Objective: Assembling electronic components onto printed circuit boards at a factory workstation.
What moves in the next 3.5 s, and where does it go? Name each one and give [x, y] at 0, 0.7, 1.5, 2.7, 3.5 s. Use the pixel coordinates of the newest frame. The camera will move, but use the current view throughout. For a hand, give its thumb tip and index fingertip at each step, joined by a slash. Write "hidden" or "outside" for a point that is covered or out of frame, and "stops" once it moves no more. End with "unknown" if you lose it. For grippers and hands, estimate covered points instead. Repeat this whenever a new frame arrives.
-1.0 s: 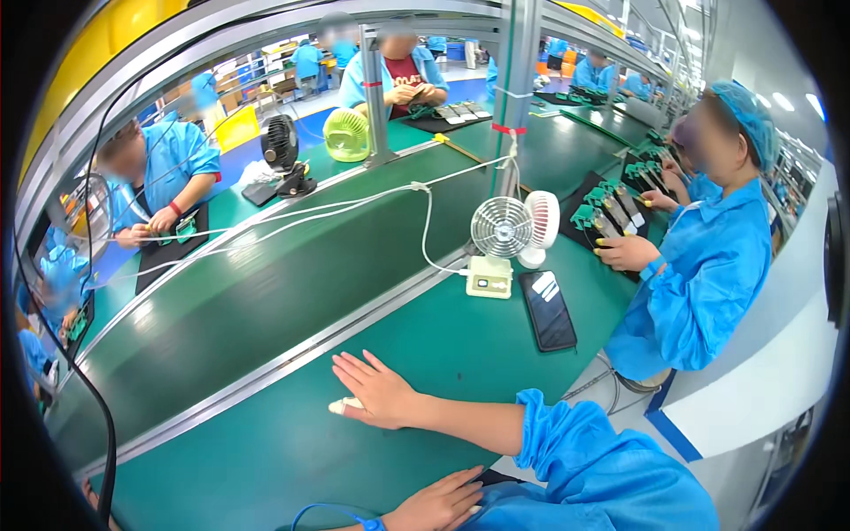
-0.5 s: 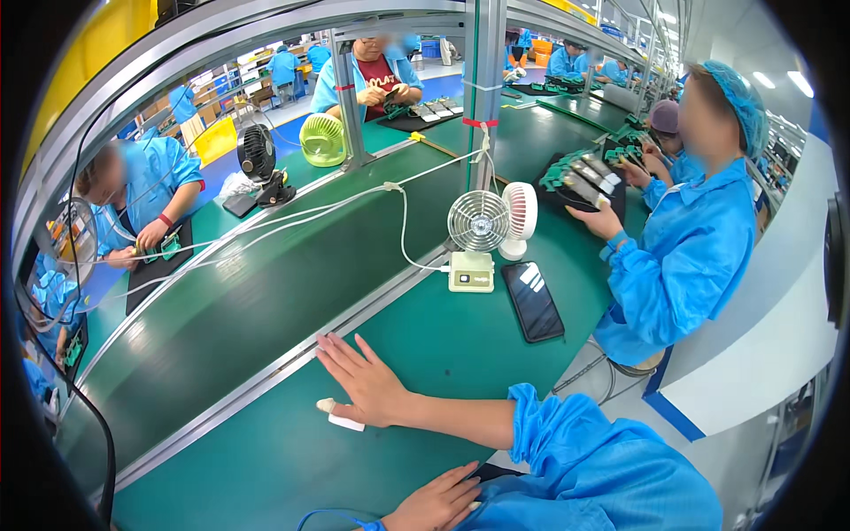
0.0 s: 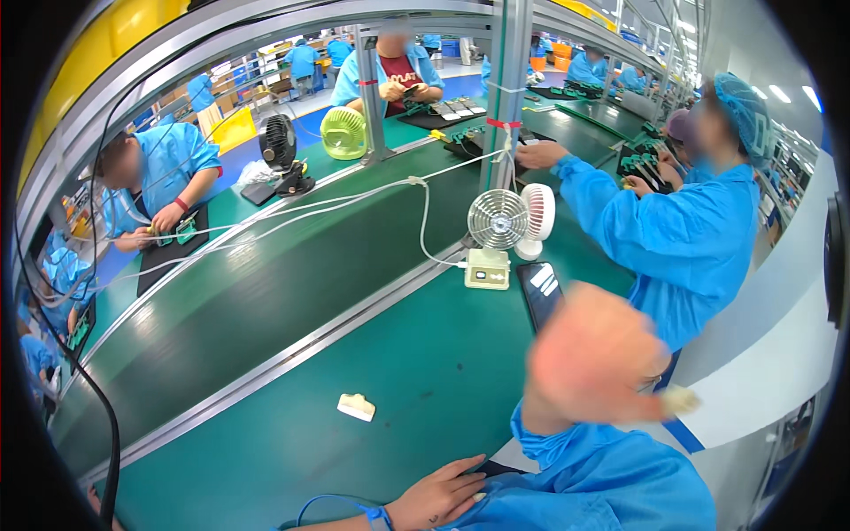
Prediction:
small cream-white plastic piece: [356, 408] [356, 408] [356, 408] [356, 408] [367, 394]
right hand: [675, 404]/[567, 383] [344, 516]/[340, 508] [340, 513]/[343, 507] [339, 505]/[331, 496] [360, 383]/[359, 373]

